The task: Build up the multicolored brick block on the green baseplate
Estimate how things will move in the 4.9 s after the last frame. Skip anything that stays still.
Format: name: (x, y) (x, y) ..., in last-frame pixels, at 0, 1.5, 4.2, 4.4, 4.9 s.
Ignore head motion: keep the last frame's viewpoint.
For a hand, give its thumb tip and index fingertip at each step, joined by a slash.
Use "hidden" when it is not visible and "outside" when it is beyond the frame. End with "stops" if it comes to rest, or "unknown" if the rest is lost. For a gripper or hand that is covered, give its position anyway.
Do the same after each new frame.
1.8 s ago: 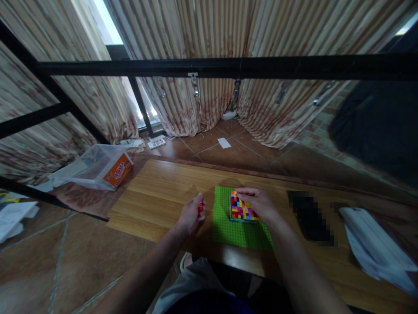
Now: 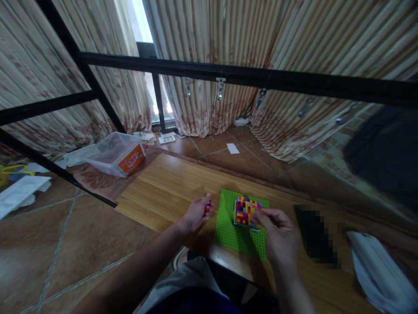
right hand: (257, 211)/(259, 211) (261, 203)/(257, 200) (213, 204)/(208, 205) (230, 203)/(225, 200) (259, 202)/(256, 199)

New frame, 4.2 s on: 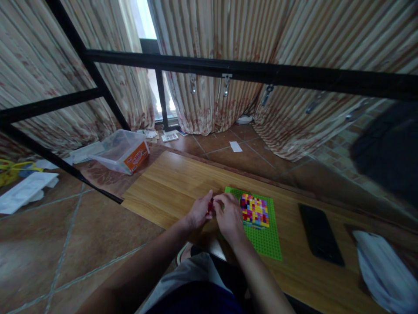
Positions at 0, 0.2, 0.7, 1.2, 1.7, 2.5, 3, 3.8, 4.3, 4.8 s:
small yellow brick: hidden hidden hidden hidden hidden hidden hidden (210, 203) (255, 203) (261, 197)
right hand: (217, 201)/(213, 202) (235, 199)/(230, 197) (263, 199)/(260, 197) (255, 197)/(253, 196) (253, 197)/(251, 196) (249, 200)/(245, 196) (213, 204)/(209, 200) (214, 203)/(208, 203) (258, 204)/(252, 198) (263, 198)/(258, 196)

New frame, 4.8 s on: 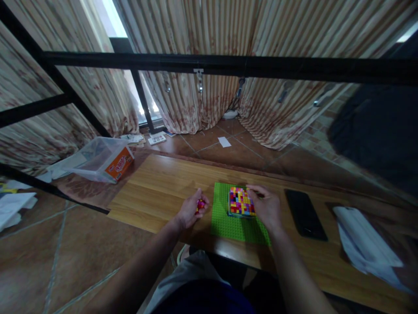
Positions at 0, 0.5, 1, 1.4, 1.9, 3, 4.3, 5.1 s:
right hand: (249, 190)/(245, 188) (244, 191)/(241, 187) (246, 188)/(243, 187) (244, 187)/(240, 189) (243, 187)/(240, 188) (208, 204)/(204, 206) (245, 191)/(244, 188) (249, 192)/(249, 186)

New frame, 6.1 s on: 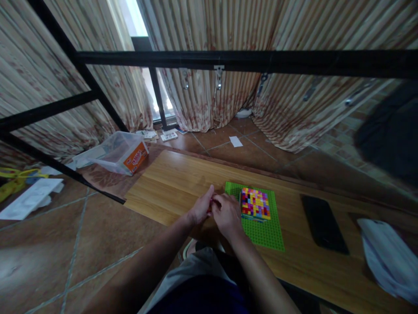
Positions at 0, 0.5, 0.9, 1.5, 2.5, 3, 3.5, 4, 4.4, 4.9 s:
small pink brick: hidden hidden hidden hidden hidden hidden hidden (246, 191) (268, 192) (262, 191)
right hand: (214, 202)/(209, 200) (234, 199)/(226, 195) (275, 194)/(271, 192) (262, 192)/(259, 190) (264, 193)/(262, 189) (221, 201)/(219, 198) (217, 203)/(213, 201) (252, 197)/(244, 192) (272, 194)/(266, 191) (267, 193)/(260, 191)

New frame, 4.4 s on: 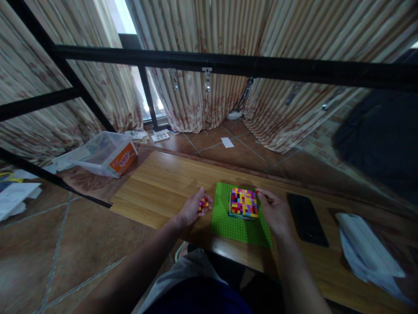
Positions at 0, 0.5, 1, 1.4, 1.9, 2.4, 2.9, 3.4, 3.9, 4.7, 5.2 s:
small magenta brick: hidden hidden hidden hidden hidden (205, 202) (253, 198) (261, 200) (258, 194) (255, 192) (254, 192)
left hand: (204, 186)/(211, 201) (204, 187)/(210, 201) (204, 187)/(211, 201) (200, 185)/(210, 202) (200, 185)/(205, 202) (201, 186)/(207, 203) (206, 188)/(212, 202) (207, 189)/(212, 201) (208, 191)/(212, 202) stops
right hand: (260, 193)/(255, 191) (255, 193)/(249, 191) (254, 193)/(249, 192) (263, 194)/(258, 189) (205, 203)/(200, 199) (207, 200)/(202, 201) (255, 199)/(253, 196) (263, 203)/(259, 195) (261, 193)/(256, 191) (258, 192)/(251, 191) (255, 193)/(252, 190)

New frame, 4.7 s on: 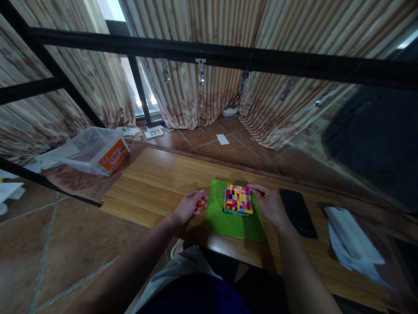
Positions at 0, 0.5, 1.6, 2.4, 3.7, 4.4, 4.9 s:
handful of small colorful bricks: (201, 202) (201, 203) (201, 211) (206, 212) (206, 230) (195, 207) (202, 211)
small red brick: hidden hidden hidden hidden hidden (262, 207) (252, 194)
left hand: (205, 190)/(207, 200) (205, 191)/(207, 200) (202, 201)/(205, 200) (205, 201)/(210, 200) (204, 211)/(216, 217) (200, 200)/(203, 197) (210, 203)/(211, 205)
right hand: (253, 189)/(246, 188) (249, 189)/(246, 187) (262, 211)/(257, 206) (256, 234)/(250, 226) (211, 239)/(205, 236) (264, 208)/(259, 205) (253, 195)/(250, 194)

